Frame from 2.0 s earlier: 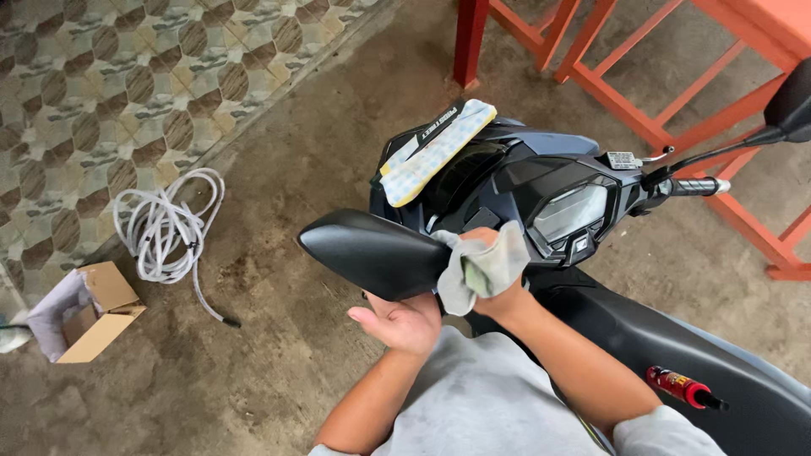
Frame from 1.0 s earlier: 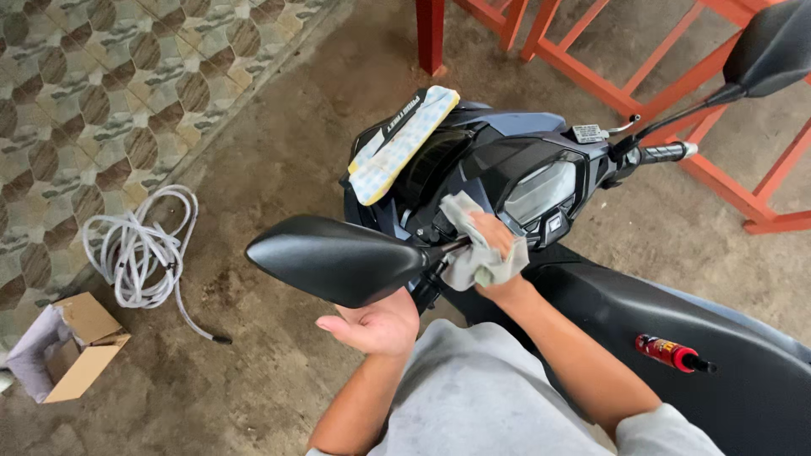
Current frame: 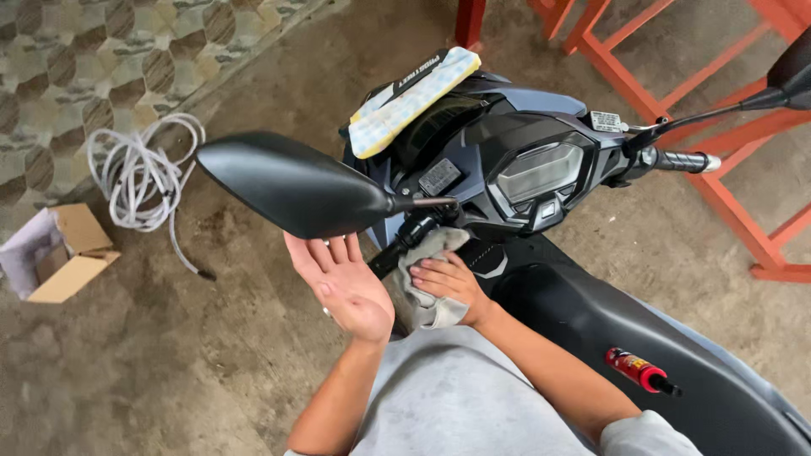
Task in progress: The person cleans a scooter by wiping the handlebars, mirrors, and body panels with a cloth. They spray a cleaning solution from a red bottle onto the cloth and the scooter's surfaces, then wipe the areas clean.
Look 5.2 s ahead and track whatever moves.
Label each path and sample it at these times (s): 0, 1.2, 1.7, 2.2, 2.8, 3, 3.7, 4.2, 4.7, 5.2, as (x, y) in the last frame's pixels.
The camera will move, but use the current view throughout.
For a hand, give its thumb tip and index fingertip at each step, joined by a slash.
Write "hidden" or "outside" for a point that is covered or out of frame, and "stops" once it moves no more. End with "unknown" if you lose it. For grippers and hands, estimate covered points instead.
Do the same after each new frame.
grey-green cleaning cloth: (428, 279) (420, 334) (455, 256) (435, 265) (444, 248) (455, 243) (462, 254) (441, 251) (488, 298) (531, 325)
left hand: (321, 286)/(289, 226) (425, 349)/(421, 324) (428, 307)/(426, 297) (427, 311)/(428, 306) (422, 273)/(405, 258) (423, 275)/(402, 268) (422, 264)/(406, 257) (430, 277)/(408, 266) (485, 307)/(479, 288) (522, 319)/(524, 308)
right hand: (425, 307)/(417, 280) (422, 360)/(430, 333) (455, 270)/(461, 254) (436, 269)/(438, 259) (426, 264)/(431, 255) (445, 251)/(452, 240) (453, 256)/(455, 245) (436, 254)/(438, 249) (487, 302)/(491, 290) (534, 329)/(547, 316)

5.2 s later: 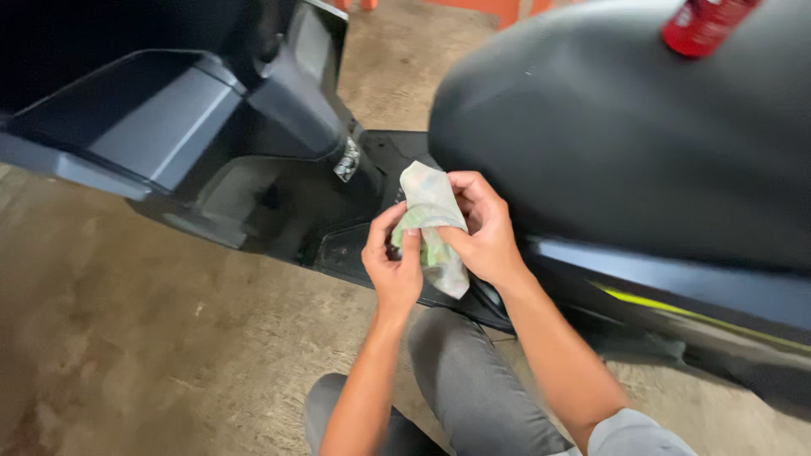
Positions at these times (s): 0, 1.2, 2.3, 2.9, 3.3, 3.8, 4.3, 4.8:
grey-green cleaning cloth: (430, 225) (554, 174) (372, 293) (357, 296) stops
red spray bottle: (705, 23) (619, 136) (423, 247) (353, 224) (375, 201) (375, 197) (423, 178) (408, 196)
left hand: (413, 227)/(404, 207) (490, 129)/(496, 106) (344, 285)/(349, 275) (335, 293)/(337, 285) stops
right hand: (435, 226)/(438, 186) (640, 64)/outside (394, 241)/(451, 173) (334, 227)/(324, 181) (364, 197)/(362, 164) (364, 190)/(369, 155) (405, 172)/(423, 145) (396, 191)/(400, 167)

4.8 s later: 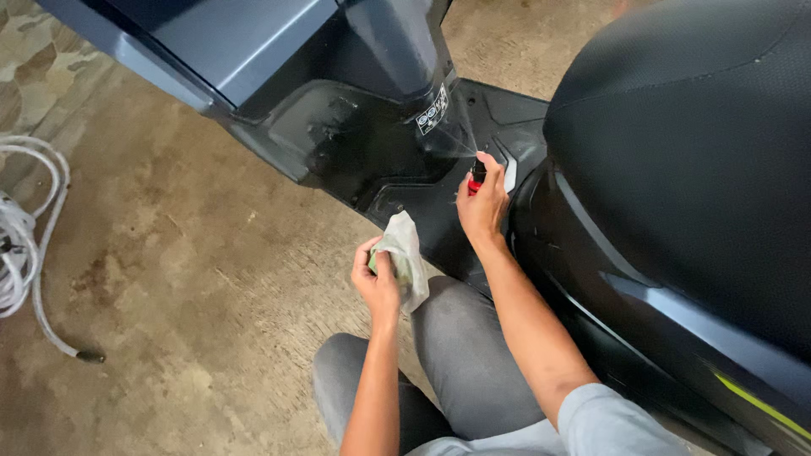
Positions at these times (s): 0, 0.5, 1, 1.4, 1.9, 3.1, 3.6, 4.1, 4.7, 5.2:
grey-green cleaning cloth: (402, 257) (387, 264) (381, 268) (378, 263) (371, 265) (385, 248) (402, 201) (310, 136) (310, 142) (364, 188)
red spray bottle: (476, 181) (398, 208) (415, 216) (440, 208) (479, 207) (488, 230) (436, 232) stops
left hand: (380, 251)/(383, 242) (366, 257)/(369, 249) (358, 260)/(362, 254) (356, 260)/(360, 253) (351, 259)/(354, 252) (364, 250)/(360, 237) (389, 219)/(386, 206) (311, 179)/(289, 155) (314, 188)/(293, 162) (317, 186)/(300, 160)
right hand: (468, 174)/(481, 152) (389, 194)/(389, 177) (413, 202)/(414, 190) (435, 205)/(443, 171) (474, 204)/(485, 160) (479, 208)/(506, 189) (407, 230)/(412, 196) (322, 165)/(312, 137) (324, 174)/(316, 158) (363, 178)/(362, 176)

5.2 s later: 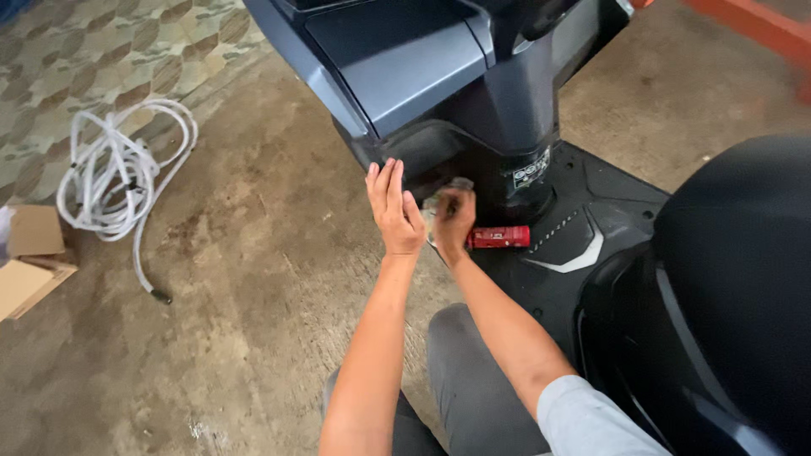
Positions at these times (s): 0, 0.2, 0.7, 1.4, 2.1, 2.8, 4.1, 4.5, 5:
grey-green cleaning cloth: (444, 203) (424, 148) (430, 149) (430, 150) (437, 157) (448, 158) (522, 166) (530, 161) (509, 177)
left hand: (405, 190)/(397, 164) (407, 192)/(399, 164) (407, 192)/(397, 164) (403, 191)/(388, 163) (396, 195)/(381, 168) (396, 198)/(385, 171) stops
right hand: (446, 193)/(445, 192) (435, 166)/(435, 163) (422, 170)/(416, 151) (412, 163)/(396, 148) (407, 162)/(397, 150) (437, 159)/(432, 139) (522, 164)/(543, 145) (557, 134)/(552, 122) (540, 154)/(551, 132)

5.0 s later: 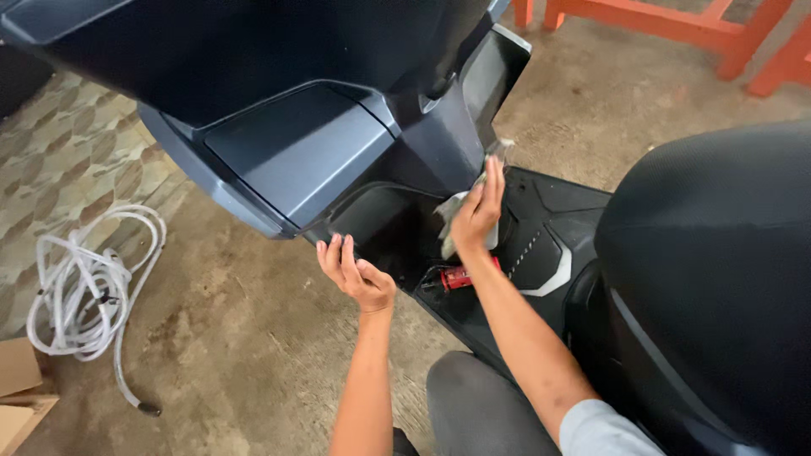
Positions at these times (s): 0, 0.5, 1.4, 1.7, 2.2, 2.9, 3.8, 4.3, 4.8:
grey-green cleaning cloth: (464, 213) (488, 227) (494, 241) (494, 243) (510, 232) (469, 211) (422, 237) (405, 244) (459, 235)
red spray bottle: (461, 276) (461, 276) (461, 276) (461, 276) (483, 274) (490, 245) stops
left hand: (359, 259)/(348, 236) (358, 258)/(347, 237) (362, 252)/(351, 231) (391, 261)/(355, 249) (483, 281)/(473, 256) (424, 308)/(423, 299) (342, 240)/(296, 232) stops
right hand: (486, 186)/(491, 165) (505, 208)/(510, 195) (500, 230)/(517, 209) (491, 243)/(516, 212) (518, 227)/(535, 207) (440, 237)/(451, 211) (418, 249)/(418, 234) (395, 265)/(398, 249) (445, 242)/(447, 236)

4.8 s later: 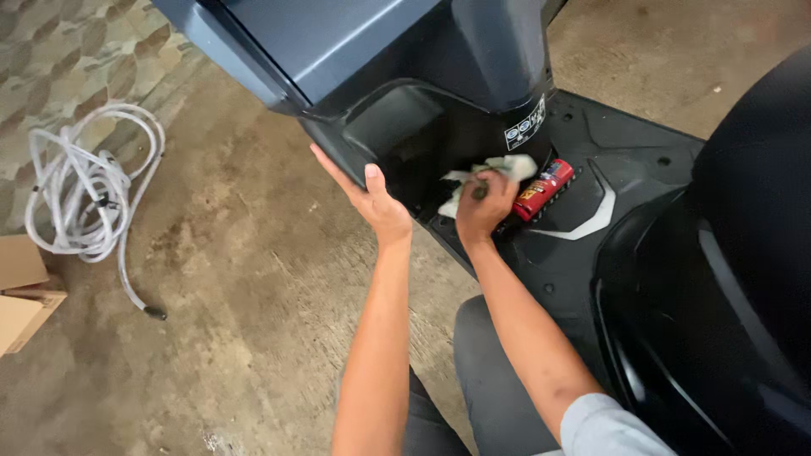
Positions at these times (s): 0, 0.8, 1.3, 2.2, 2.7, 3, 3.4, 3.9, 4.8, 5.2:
grey-green cleaning cloth: (487, 179) (443, 205) (442, 197) (474, 235) (511, 268) (484, 231) (467, 238) (483, 238) (470, 269) (533, 262)
right hand: (469, 185)/(473, 178) (451, 200)/(452, 197) (426, 220)/(438, 193) (481, 218)/(501, 199) (524, 287)/(531, 251) (487, 235)/(492, 213) (489, 253)/(484, 230) (496, 244)/(504, 215) (486, 293)/(475, 261) (545, 266)/(568, 234)

